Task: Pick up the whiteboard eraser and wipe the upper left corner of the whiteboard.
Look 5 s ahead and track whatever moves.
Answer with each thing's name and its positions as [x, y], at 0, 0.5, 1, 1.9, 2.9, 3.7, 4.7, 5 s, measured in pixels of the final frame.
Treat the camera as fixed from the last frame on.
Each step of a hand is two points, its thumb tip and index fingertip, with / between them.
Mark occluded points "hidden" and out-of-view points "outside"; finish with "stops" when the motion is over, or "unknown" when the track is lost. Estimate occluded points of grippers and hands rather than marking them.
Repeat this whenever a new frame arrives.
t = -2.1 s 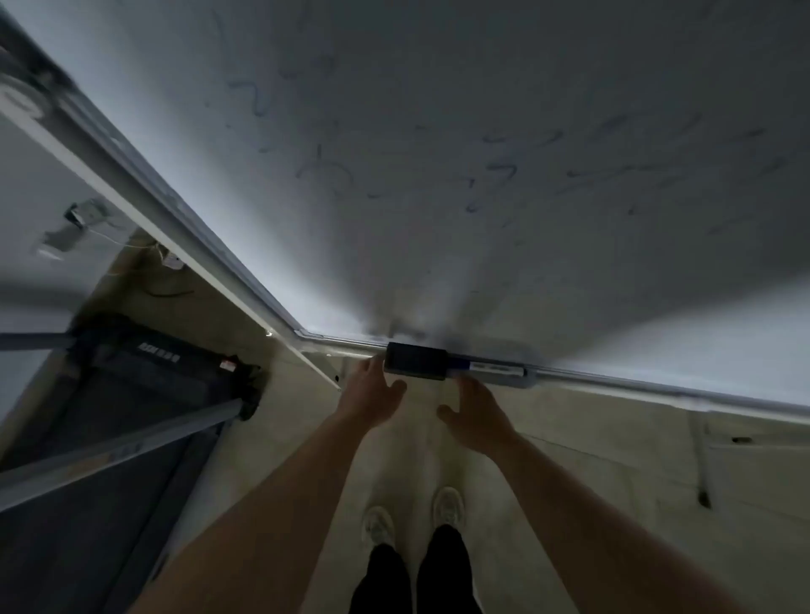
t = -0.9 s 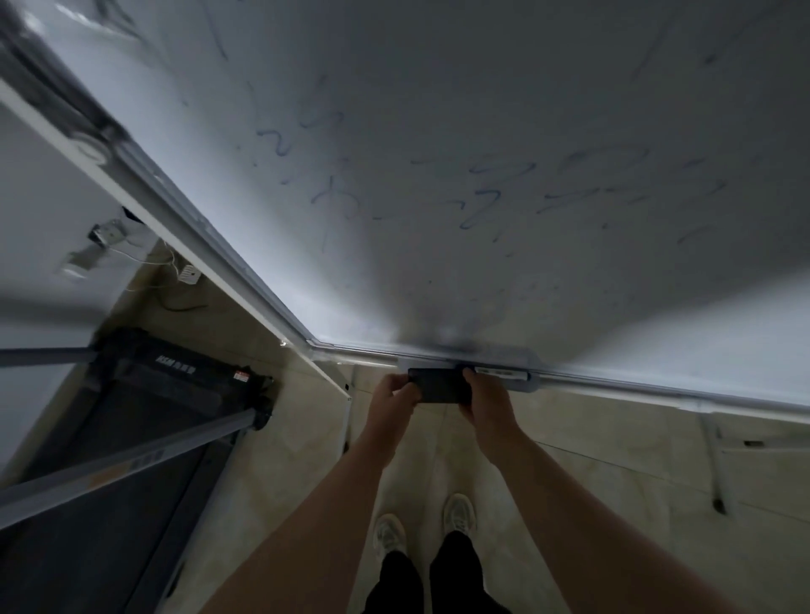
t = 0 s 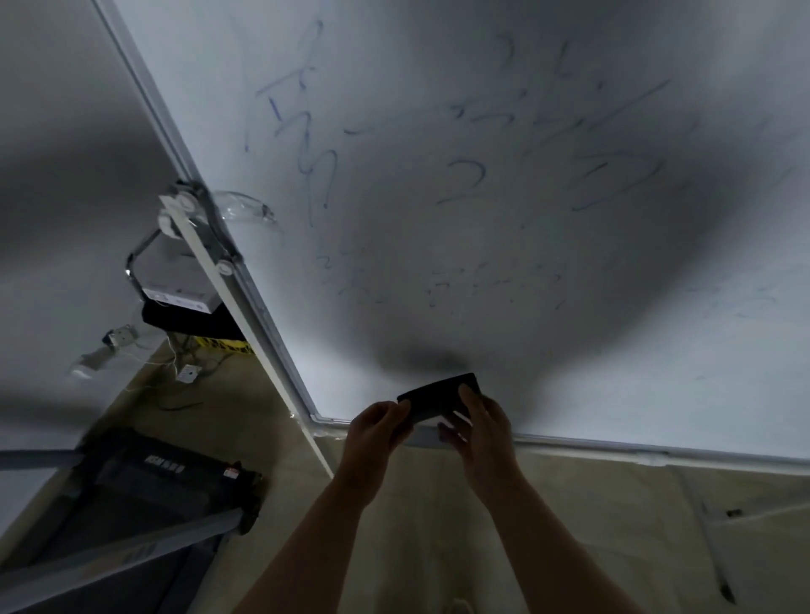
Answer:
dark gray whiteboard eraser: [439, 396] [436, 333] [431, 207] outside outside outside outside outside
left hand: [405, 407]/[411, 415] [402, 344]/[397, 355] [361, 234]/[369, 258] outside outside outside outside outside
right hand: [458, 393]/[459, 395] [427, 342]/[444, 329] [395, 232]/[433, 189] outside outside outside outside outside

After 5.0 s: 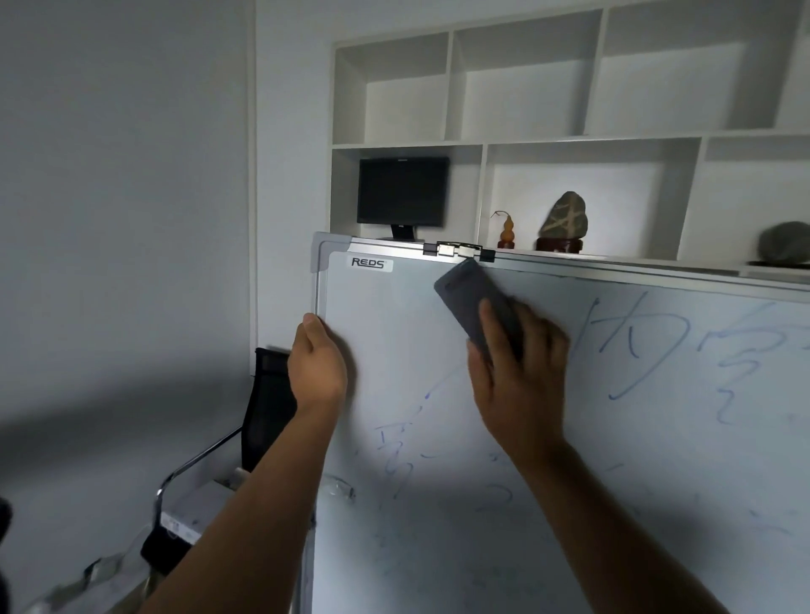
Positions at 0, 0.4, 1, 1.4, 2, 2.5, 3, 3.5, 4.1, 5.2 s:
dark gray whiteboard eraser: [480, 310] [452, 345] [500, 350] [520, 336] [490, 337] [473, 351] [479, 369] [470, 382] [476, 340] [358, 399]
left hand: [303, 317]/[314, 317] [302, 318]/[312, 316] [302, 319]/[309, 317] [300, 318]/[310, 316] [300, 318]/[309, 318] [302, 318]/[305, 317] [300, 319]/[314, 325] [303, 318]/[310, 317] [305, 317]/[311, 316] [322, 318]/[351, 324]
right hand: [476, 335]/[487, 298] [464, 363]/[463, 330] [494, 375]/[508, 339] [503, 362]/[531, 326] [486, 362]/[504, 323] [475, 378]/[477, 341] [488, 387]/[476, 361] [479, 391]/[466, 374] [470, 363]/[470, 329] [378, 412]/[352, 394]

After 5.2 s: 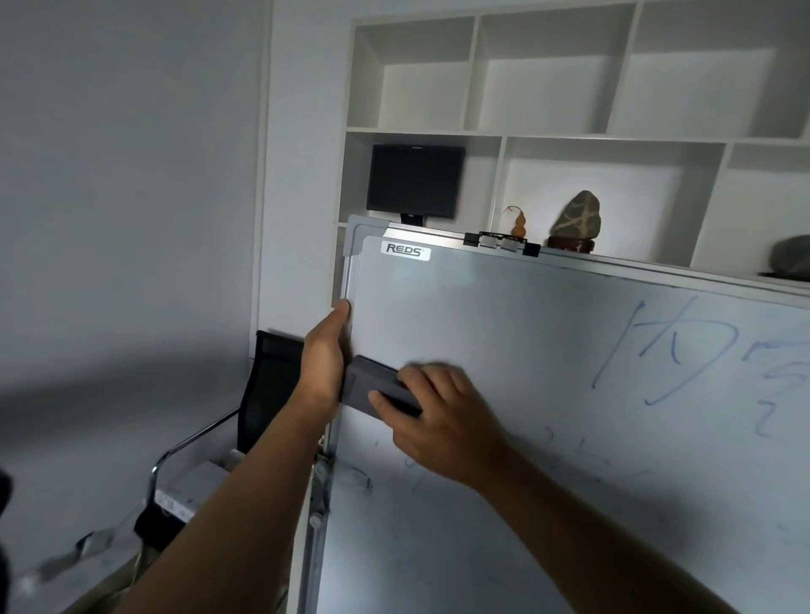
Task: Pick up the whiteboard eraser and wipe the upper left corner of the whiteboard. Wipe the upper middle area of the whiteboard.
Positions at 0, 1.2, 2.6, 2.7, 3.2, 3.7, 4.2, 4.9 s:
dark gray whiteboard eraser: [385, 390] [446, 412] [508, 372] [558, 348] [624, 345] [630, 342] [662, 312] [645, 330]
left hand: [350, 304]/[379, 312] [342, 304]/[361, 321] [460, 261]/[438, 216] [532, 248]/[520, 214] [608, 249]/[577, 262] [664, 325]/[615, 246] [658, 334]/[620, 273] [637, 353]/[611, 293]
right hand: [405, 405]/[379, 385] [459, 425]/[440, 404] [520, 396]/[522, 359] [550, 379]/[568, 342] [600, 372]/[629, 334] [634, 373]/[662, 321] [672, 339]/[682, 278] [655, 357]/[662, 302]

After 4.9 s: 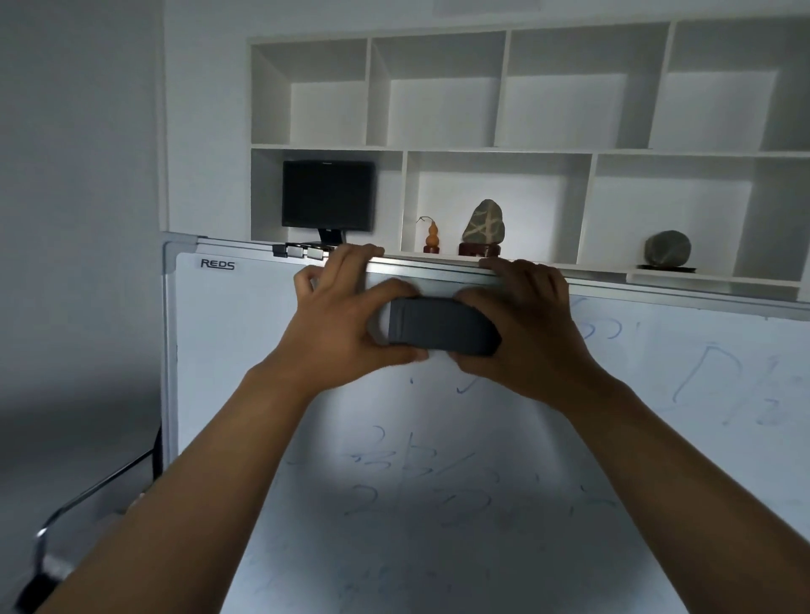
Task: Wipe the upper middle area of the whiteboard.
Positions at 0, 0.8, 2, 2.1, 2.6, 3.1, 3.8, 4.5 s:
dark gray whiteboard eraser: [442, 325] [445, 321] [524, 326] [529, 326] [439, 341] [386, 376] [465, 329] [633, 348]
left hand: [425, 347]/[412, 293] [434, 350]/[413, 301] [552, 340]/[494, 314] [558, 334]/[500, 322] [467, 349]/[417, 348] [417, 368]/[368, 387] [495, 322]/[438, 334] [650, 365]/[598, 351]
right hand: [454, 350]/[461, 298] [520, 270]/[531, 289] [561, 265]/[541, 260] [566, 259]/[544, 259] [573, 263]/[544, 263] [573, 275]/[565, 279] [595, 283]/[575, 280] [617, 265]/[598, 268]

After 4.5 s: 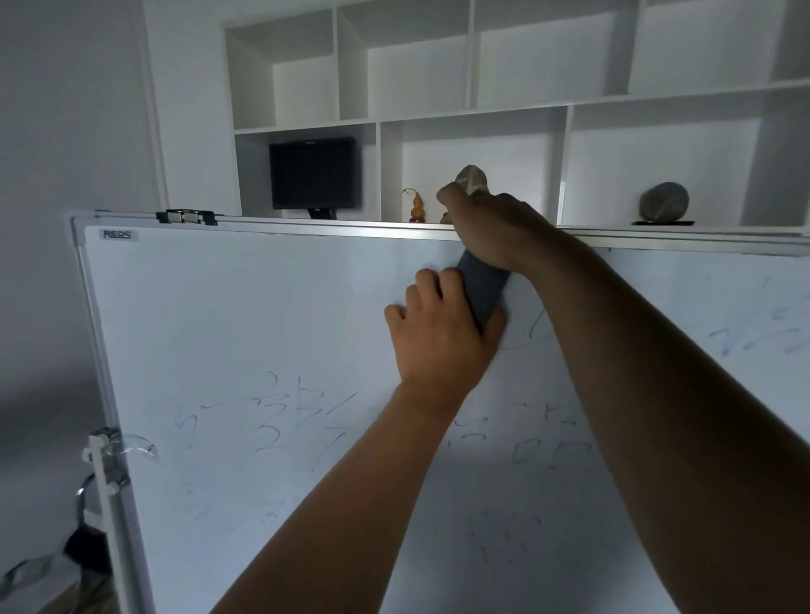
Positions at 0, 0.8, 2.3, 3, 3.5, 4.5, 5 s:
dark gray whiteboard eraser: [480, 286] [362, 280] [425, 335] [463, 323] [484, 274] [515, 307] [562, 306]
left hand: [493, 301]/[450, 292] [387, 276]/[347, 283] [446, 333]/[405, 338] [482, 331]/[443, 325] [506, 284]/[464, 280] [553, 296]/[494, 313] [589, 306]/[542, 321]
right hand: [448, 205]/[451, 212] [459, 233]/[441, 207] [461, 230]/[443, 211] [515, 208]/[526, 231] [555, 211]/[558, 231] [553, 207]/[547, 222] [548, 209]/[540, 225]

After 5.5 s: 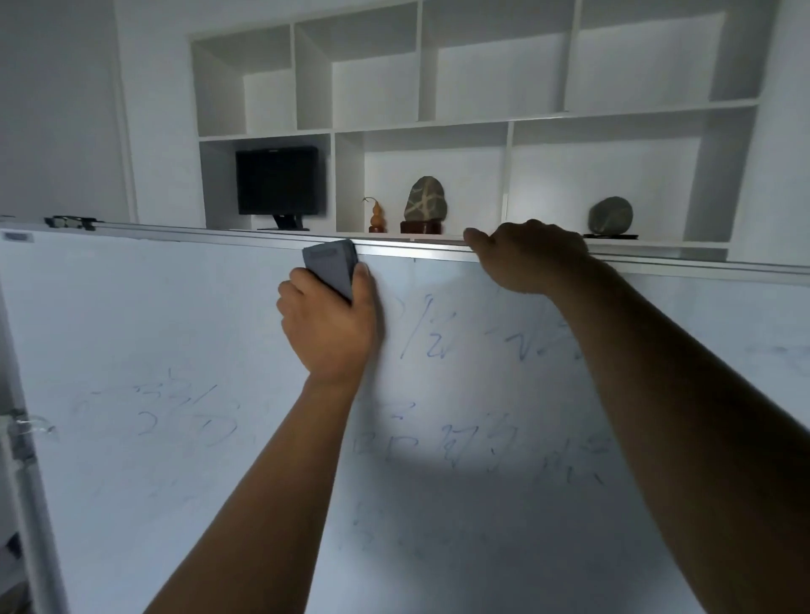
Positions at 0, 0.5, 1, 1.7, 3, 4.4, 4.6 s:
dark gray whiteboard eraser: [333, 273] [376, 302] [448, 296] [479, 318] [452, 329] [526, 308] [439, 378]
left hand: [359, 263]/[317, 281] [403, 293]/[363, 310] [473, 297]/[429, 300] [476, 283]/[446, 295] [433, 242]/[448, 222] [510, 220]/[487, 250] [507, 226]/[480, 254]
right hand: [478, 234]/[481, 233] [480, 234]/[484, 234] [491, 240]/[477, 210] [477, 378]/[504, 332] [441, 348]/[455, 303] [513, 313]/[542, 277] [423, 385]/[425, 351]

